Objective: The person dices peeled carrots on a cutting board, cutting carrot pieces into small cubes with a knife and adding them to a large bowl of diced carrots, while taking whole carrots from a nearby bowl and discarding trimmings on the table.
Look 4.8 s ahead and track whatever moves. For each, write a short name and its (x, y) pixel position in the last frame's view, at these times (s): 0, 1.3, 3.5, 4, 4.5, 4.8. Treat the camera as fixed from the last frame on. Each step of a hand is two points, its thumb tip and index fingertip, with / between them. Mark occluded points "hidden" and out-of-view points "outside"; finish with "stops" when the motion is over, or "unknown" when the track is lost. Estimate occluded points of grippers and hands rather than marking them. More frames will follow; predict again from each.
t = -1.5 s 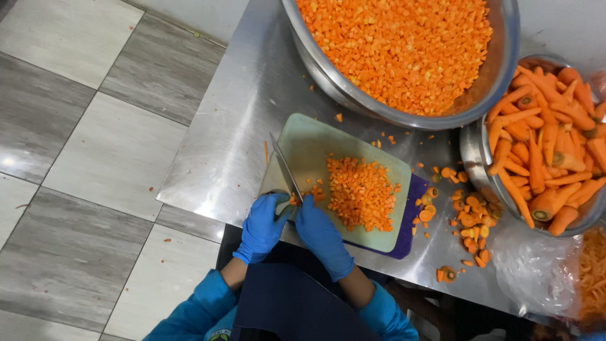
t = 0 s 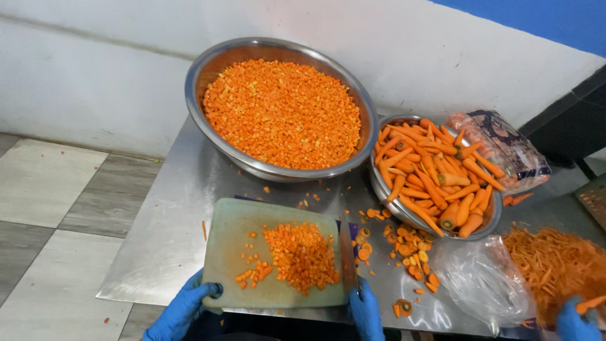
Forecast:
green cutting board: (275, 254) (203, 68) (271, 242) stops
kitchen knife: (347, 258) (268, 118) (318, 221) stops
long thin carrot: hidden hidden hidden (413, 194) (360, 210) (334, 218)
slender carrot: hidden hidden hidden (397, 156) (289, 194) (289, 188)
small carrot: hidden hidden hidden (398, 170) (304, 201) (312, 196)
left hand: (221, 283)/(228, 264) (175, 57)/(181, 47) unknown
right hand: (350, 284)/(352, 271) (262, 121)/(263, 130) (388, 151)/(402, 143) (393, 173)/(400, 157) (322, 205)/(318, 189) (344, 220)/(341, 209)

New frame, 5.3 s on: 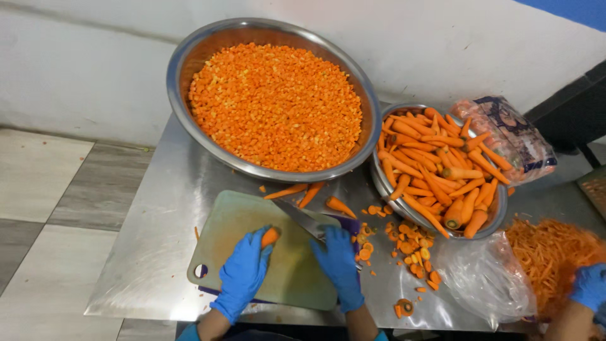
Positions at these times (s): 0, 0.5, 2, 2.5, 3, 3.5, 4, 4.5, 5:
kitchen knife: (311, 225) (289, 239) (291, 233) (273, 237) (274, 236) (262, 243) stops
long thin carrot: (263, 242) (243, 269) (245, 258) (253, 260) (248, 264) (241, 263) (245, 261) (248, 262) (252, 254)
left hand: (269, 248)/(264, 227) (277, 265)/(278, 248) (246, 273)/(252, 254) (260, 276)/(264, 256) (266, 273)/(265, 258) (263, 275)/(257, 258) stops
right hand: (305, 249)/(315, 232) (301, 273)/(307, 257) (302, 261)/(305, 238) (285, 270)/(288, 246) (292, 280)/(295, 260) (285, 287)/(287, 270) (284, 291)/(285, 271) (282, 294)/(283, 271) (278, 291)/(282, 272)

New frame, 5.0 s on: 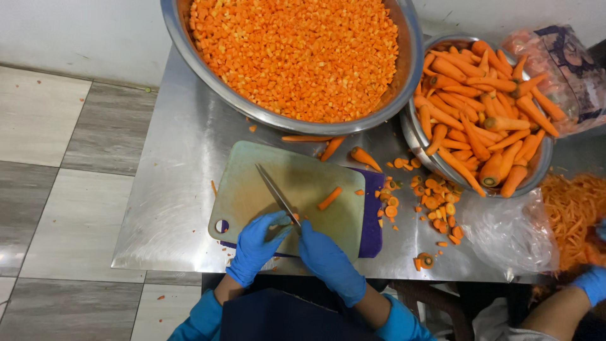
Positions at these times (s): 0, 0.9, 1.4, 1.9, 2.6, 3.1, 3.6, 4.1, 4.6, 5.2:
kitchen knife: (281, 198) (271, 195) (303, 195) (289, 216) (296, 218) (284, 228) (289, 205) (268, 210) (263, 217) (290, 202)
long thin carrot: (289, 220) (294, 220) (293, 232) (300, 211) stops
cut carrot segment: (329, 198) (329, 198) (329, 198) (329, 198) (329, 198) (329, 198) (329, 198) (329, 198) (307, 214) (282, 232)
split carrot piece: hidden hidden (320, 198) (320, 198) (320, 198) (322, 174) (275, 224) (278, 205) stops
left hand: (288, 230)/(281, 212) (285, 226)/(286, 210) (282, 227)/(292, 215) (261, 222)/(270, 200) (324, 195)/(323, 177) (319, 172)/(326, 159) (260, 218)/(253, 194) (244, 222)/(252, 191) (350, 213)/(350, 202) (278, 240)/(291, 228)
right hand: (302, 242)/(304, 224) (291, 233)/(295, 227) (313, 226)/(318, 216) (316, 244)/(317, 230) (312, 244)/(313, 228) (307, 254)/(309, 236) (309, 236)/(313, 221) (296, 235)/(297, 225) (283, 255)/(282, 240) (309, 234)/(311, 216)

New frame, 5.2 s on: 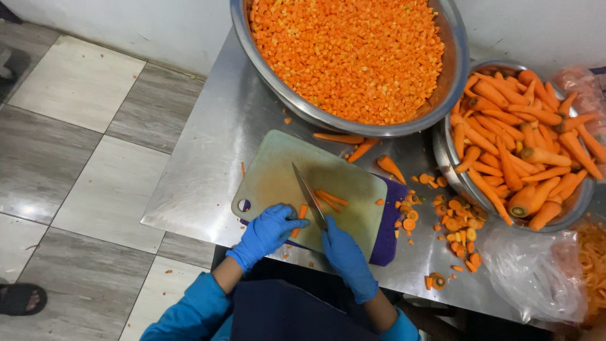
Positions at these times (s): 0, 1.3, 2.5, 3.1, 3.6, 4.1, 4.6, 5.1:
kitchen knife: (310, 197) (306, 208) (311, 209) (307, 210) (306, 210) (309, 215) (311, 207) (308, 211)
left hand: (292, 229)/(307, 220) (301, 210)/(296, 200) (313, 234)/(298, 198) (310, 226)/(294, 198) (309, 222)/(294, 198) (290, 212)/(298, 186) (303, 216)/(293, 177) (296, 224)/(304, 216)
right hand: (322, 232)/(328, 215) (325, 250)/(327, 229) (330, 249)/(334, 232) (328, 251)/(331, 232) (333, 251)/(333, 231) (332, 249)/(332, 233) (326, 241)/(330, 228) (324, 247)/(328, 237)

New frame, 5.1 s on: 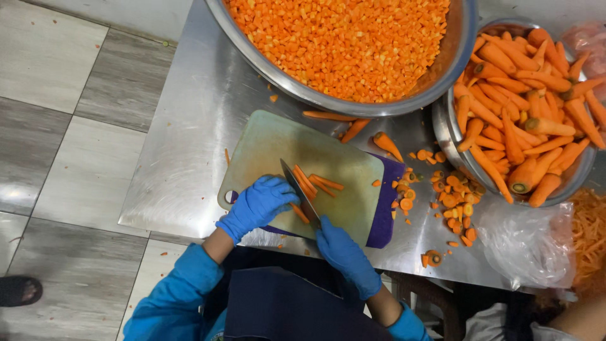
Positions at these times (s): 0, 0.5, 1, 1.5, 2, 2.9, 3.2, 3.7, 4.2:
kitchen knife: (301, 194) (298, 197) (296, 202) (293, 201) (331, 194) (297, 192) (290, 202) (296, 194) (351, 195)
long thin carrot: (324, 184) (324, 184) (324, 184) (324, 184) (307, 193) (314, 185) (314, 185) (314, 185) (317, 195)
left hand: (289, 211)/(297, 202) (274, 201)/(284, 176) (272, 201)/(289, 177) (269, 195)/(285, 174) (297, 192)/(305, 187) (275, 216)/(290, 205) (266, 211)/(275, 188) (279, 210)/(282, 185) (306, 217)/(311, 188)
right hand: (319, 231)/(323, 220) (320, 235)/(322, 220) (318, 243)/(318, 222) (311, 236)/(315, 223) (336, 234)/(342, 221) (315, 228)/(320, 214) (315, 237)/(316, 222) (314, 226)/(318, 218) (348, 232)/(350, 225)

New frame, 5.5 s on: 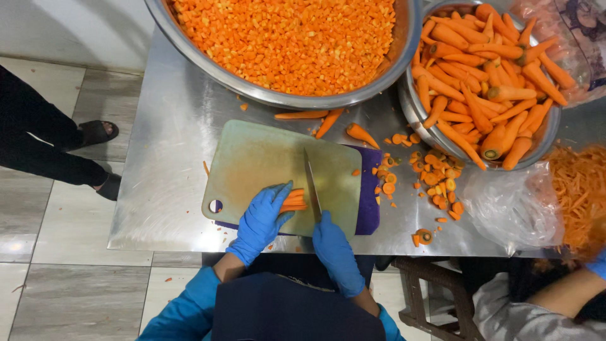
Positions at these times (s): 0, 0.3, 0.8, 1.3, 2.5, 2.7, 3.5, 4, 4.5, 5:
kitchen knife: (312, 186) (308, 184) (299, 181) (289, 180) (283, 190) (276, 179) (276, 193) (277, 184) (259, 191) (269, 194)
long thin carrot: (292, 200) (294, 199) (291, 200) (287, 201) (278, 203) (279, 202) (281, 204) (285, 201) stops
left hand: (291, 213)/(289, 184) (288, 211)/(288, 196) (287, 211)/(286, 200) (287, 210)/(283, 201) (276, 213)/(271, 200) (276, 214)/(271, 200) (268, 215)/(262, 202) (267, 214)/(265, 201) (260, 222)/(252, 206) (250, 202)/(246, 192)
right hand: (315, 226)/(321, 214) (314, 227)/(321, 211) (306, 220)/(312, 214) (299, 221)/(306, 211) (296, 224)/(303, 211) (288, 220)/(295, 211) (288, 231)/(296, 216) (285, 217)/(293, 208) (274, 234)/(281, 221) (279, 235)/(286, 225)

